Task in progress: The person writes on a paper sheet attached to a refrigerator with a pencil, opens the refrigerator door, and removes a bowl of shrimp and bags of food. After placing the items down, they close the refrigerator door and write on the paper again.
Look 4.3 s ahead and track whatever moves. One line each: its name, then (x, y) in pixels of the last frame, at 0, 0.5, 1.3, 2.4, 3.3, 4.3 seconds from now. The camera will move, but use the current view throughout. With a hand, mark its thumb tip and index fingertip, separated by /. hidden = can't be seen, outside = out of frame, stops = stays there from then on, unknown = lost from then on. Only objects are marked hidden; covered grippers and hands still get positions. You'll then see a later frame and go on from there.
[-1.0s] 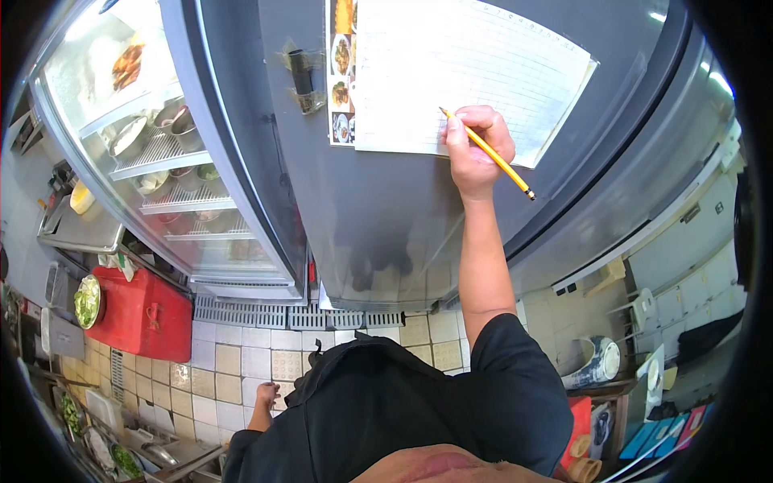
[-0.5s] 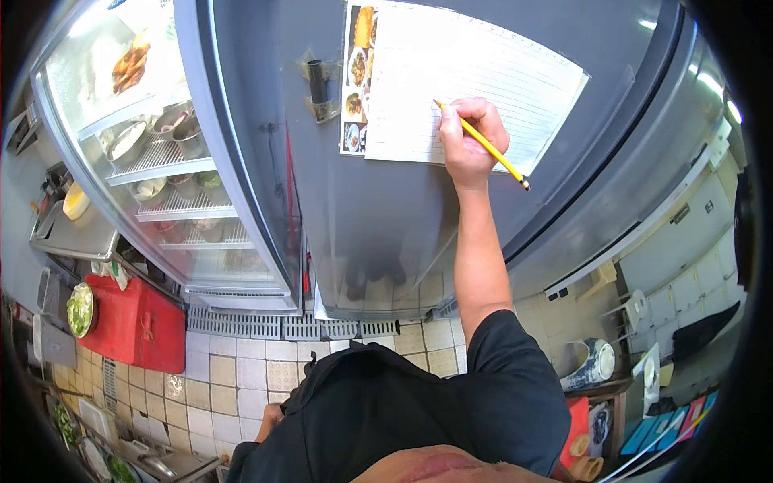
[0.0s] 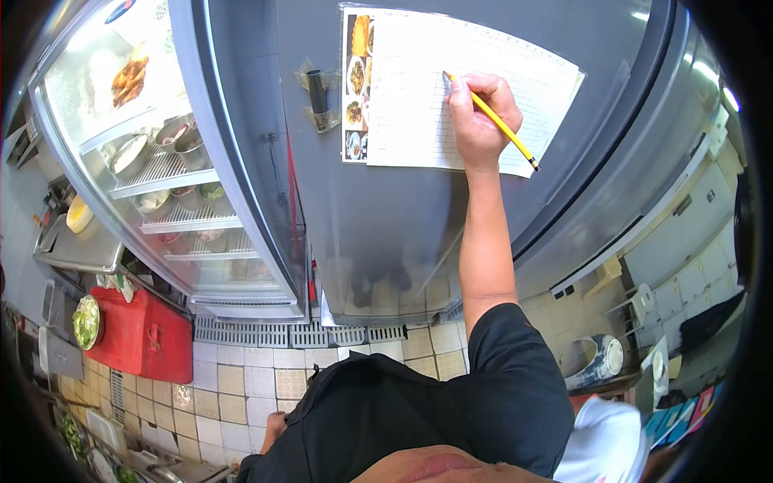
yellow pencil: (492, 117) (490, 115) (494, 115) (497, 118) (320, 27) hidden
left hand: (287, 410)/(291, 412) (288, 412)/(290, 412) (290, 415)/(291, 415) (288, 417)/(289, 417) (310, 449)/(307, 447) (277, 468)/(273, 466)
right hand: (459, 85)/(464, 91) (456, 82)/(461, 88) (457, 81)/(464, 88) (454, 95)/(459, 102) (301, 63)/(330, 55) (182, 230)/(186, 223)

